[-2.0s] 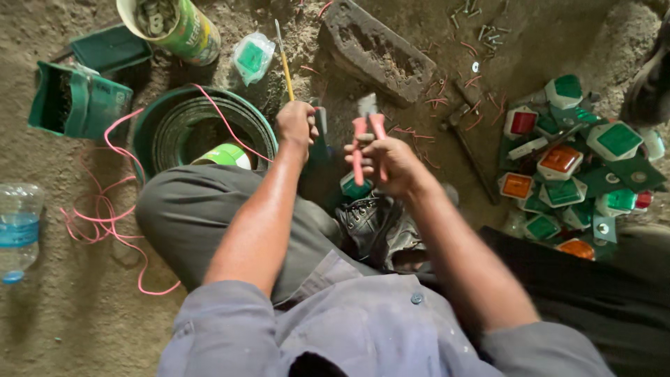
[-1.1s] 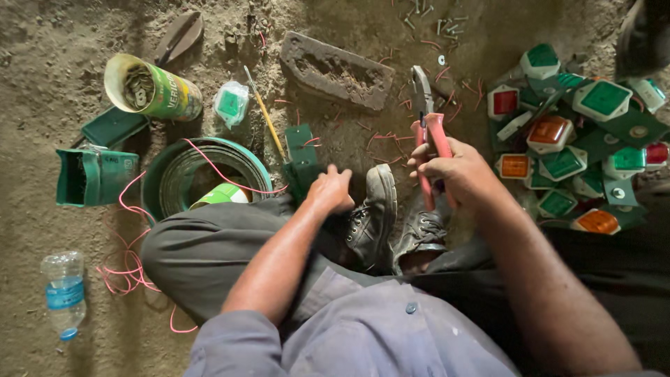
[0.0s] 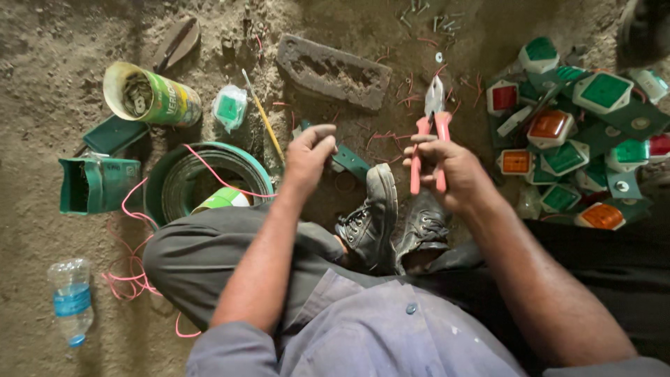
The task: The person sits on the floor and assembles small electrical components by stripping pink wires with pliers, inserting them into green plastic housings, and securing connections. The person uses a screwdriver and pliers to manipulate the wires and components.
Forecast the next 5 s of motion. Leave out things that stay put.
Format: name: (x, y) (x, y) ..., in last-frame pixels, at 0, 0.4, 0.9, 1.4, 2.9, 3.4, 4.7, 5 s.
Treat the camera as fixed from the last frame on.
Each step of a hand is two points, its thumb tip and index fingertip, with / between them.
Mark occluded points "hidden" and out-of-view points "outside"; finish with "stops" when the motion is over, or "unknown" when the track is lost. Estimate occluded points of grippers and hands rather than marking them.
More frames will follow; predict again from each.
red-handled pliers: (432, 128) (431, 136) (416, 159) (407, 163) (407, 163) (407, 163) (384, 157) (376, 158)
green plate with lamp housing: (335, 155) (331, 153) (331, 154) (307, 144) (315, 153) stops
long pink wire: (129, 212) (129, 212) (129, 212) (129, 212) (163, 157) (187, 174) (172, 177) (169, 178)
left hand: (330, 138)/(333, 129) (351, 143)/(351, 144) (339, 148)/(340, 140) (341, 146)/(337, 144) (289, 204)/(285, 204) (305, 160)/(308, 161) (329, 141)/(336, 142) (336, 143)/(342, 145)
right hand: (424, 141)/(416, 136) (415, 162)/(411, 154) (423, 181)/(423, 157) (343, 160)/(342, 142) (326, 178)/(325, 197) (308, 187)/(304, 182) (408, 199)/(389, 172) (403, 195)/(387, 166)

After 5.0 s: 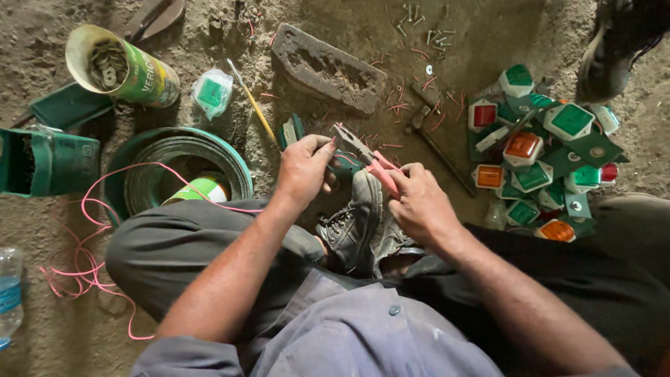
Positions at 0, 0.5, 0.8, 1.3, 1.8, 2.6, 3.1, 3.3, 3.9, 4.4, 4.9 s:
red-handled pliers: (374, 162) (367, 165) (363, 164) (362, 165) (359, 165) (394, 153) (387, 165) stops
long pink wire: (155, 163) (152, 165) (153, 164) (157, 165) (155, 158) (167, 157) (168, 163) (171, 171) (155, 157) (197, 170) (179, 145)
left hand: (333, 144)/(338, 147) (333, 146)/(337, 146) (338, 150)/(343, 150) (337, 151)/(339, 149) (328, 148)/(327, 160) (351, 149)/(330, 157) (336, 141)/(342, 151) (344, 155)/(345, 167) (362, 171)/(360, 170) (357, 182)/(363, 177) (367, 172)/(362, 171)
right hand: (396, 201)/(381, 171) (385, 204)/(374, 193) (388, 202)/(367, 171) (383, 196)/(370, 171) (369, 210)/(357, 202) (379, 183)/(368, 167) (380, 167)/(383, 135) (365, 164)/(350, 145) (383, 179)/(381, 170) (388, 174)/(395, 171) (388, 182)/(390, 152)

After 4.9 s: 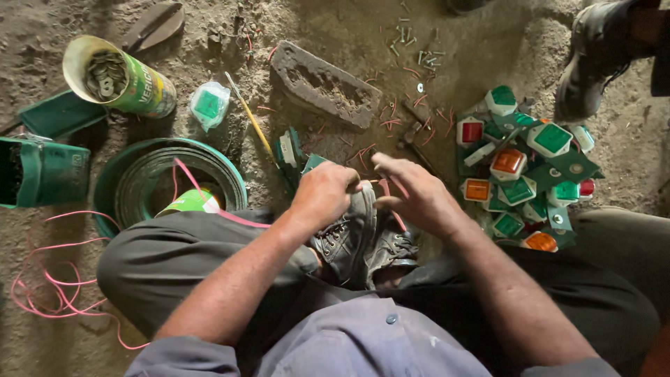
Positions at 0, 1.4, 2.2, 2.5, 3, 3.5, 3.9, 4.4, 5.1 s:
long pink wire: (176, 164) (192, 171) (190, 171) (194, 174) (189, 177) (191, 184) (192, 174) (190, 183) (195, 154)
left hand: (361, 185)/(356, 184) (363, 183)/(376, 172) (366, 189)/(378, 175) (368, 184)/(369, 182) (362, 176)/(366, 176) (357, 174)/(359, 176) (366, 181)/(369, 176) (362, 179)/(363, 175) (331, 171)/(331, 166)
right hand: (382, 195)/(383, 166) (389, 179)/(383, 186) (376, 189)/(372, 189) (375, 183)/(370, 188) (371, 176)/(366, 177) (374, 181)/(374, 166) (378, 183)/(371, 185) (370, 184)/(369, 183) (399, 153)/(400, 152)

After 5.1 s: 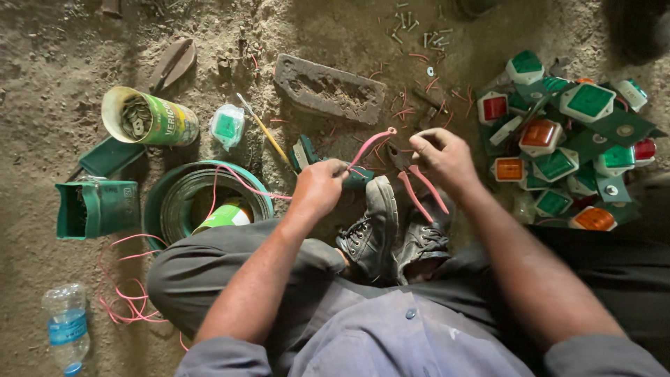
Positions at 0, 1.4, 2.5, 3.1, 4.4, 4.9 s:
red-handled pliers: (412, 176) (364, 175) (361, 166) (362, 168) (429, 152) (415, 148)
long pink wire: (218, 170) (209, 168) (203, 166) (203, 166) (203, 166) (215, 168)
short pink wire piece with looped end: hidden hidden (335, 156) (331, 154) (343, 102) (336, 102)
left hand: (346, 172)/(346, 166) (326, 147)/(331, 135) (338, 159)/(336, 155) (338, 154)/(335, 151) (349, 104)/(351, 102) (304, 167)/(303, 167)
right hand: (414, 145)/(416, 144) (384, 210)/(379, 193) (368, 200)/(374, 178) (368, 202)/(374, 188) (417, 172)/(410, 166) (410, 171)/(402, 164)

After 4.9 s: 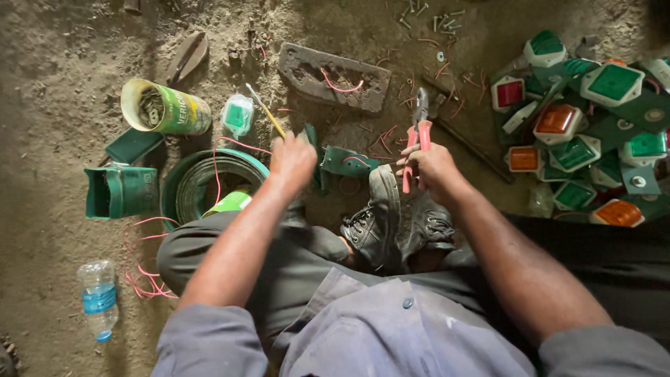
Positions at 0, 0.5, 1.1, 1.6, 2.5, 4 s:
red-handled pliers: (419, 136) (374, 137) (346, 156) (347, 156) (348, 170) (372, 149)
long pink wire: (215, 159) (222, 171) (211, 180) (210, 183) (220, 193) (171, 218)
left hand: (303, 157)/(303, 157) (301, 145)/(298, 126) (316, 147)/(313, 145) (320, 149)/(317, 147) (343, 156)/(317, 168) (349, 166)/(355, 162)
right hand: (412, 160)/(404, 153) (382, 181)/(365, 168) (372, 194)/(359, 168) (369, 183)/(355, 161) (359, 204)/(345, 193) (364, 166)/(359, 156)

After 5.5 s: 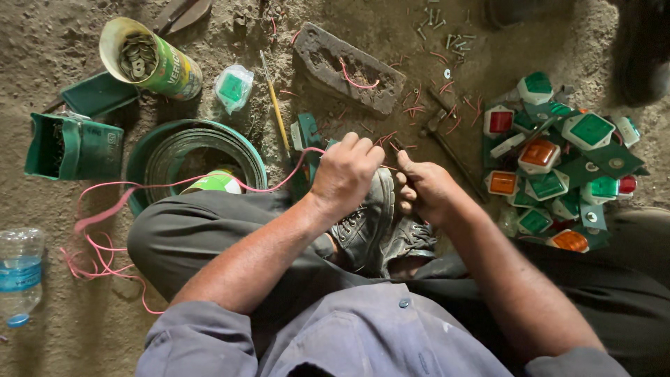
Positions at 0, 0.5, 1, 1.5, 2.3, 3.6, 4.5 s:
long pink wire: (173, 185) (169, 187) (172, 182) (177, 186) (175, 182) (178, 180) (196, 181)
left hand: (371, 165)/(370, 165) (377, 168)/(381, 164) (389, 176)/(394, 156) (387, 180)/(392, 155) (386, 157)/(389, 157) (385, 167)/(389, 162) (387, 171)/(386, 170)
right hand: (401, 152)/(402, 179) (398, 170)/(388, 180) (402, 165)/(391, 164) (402, 164)/(393, 167) (394, 160)/(389, 159) (401, 167)/(394, 166) (395, 176)/(394, 171)

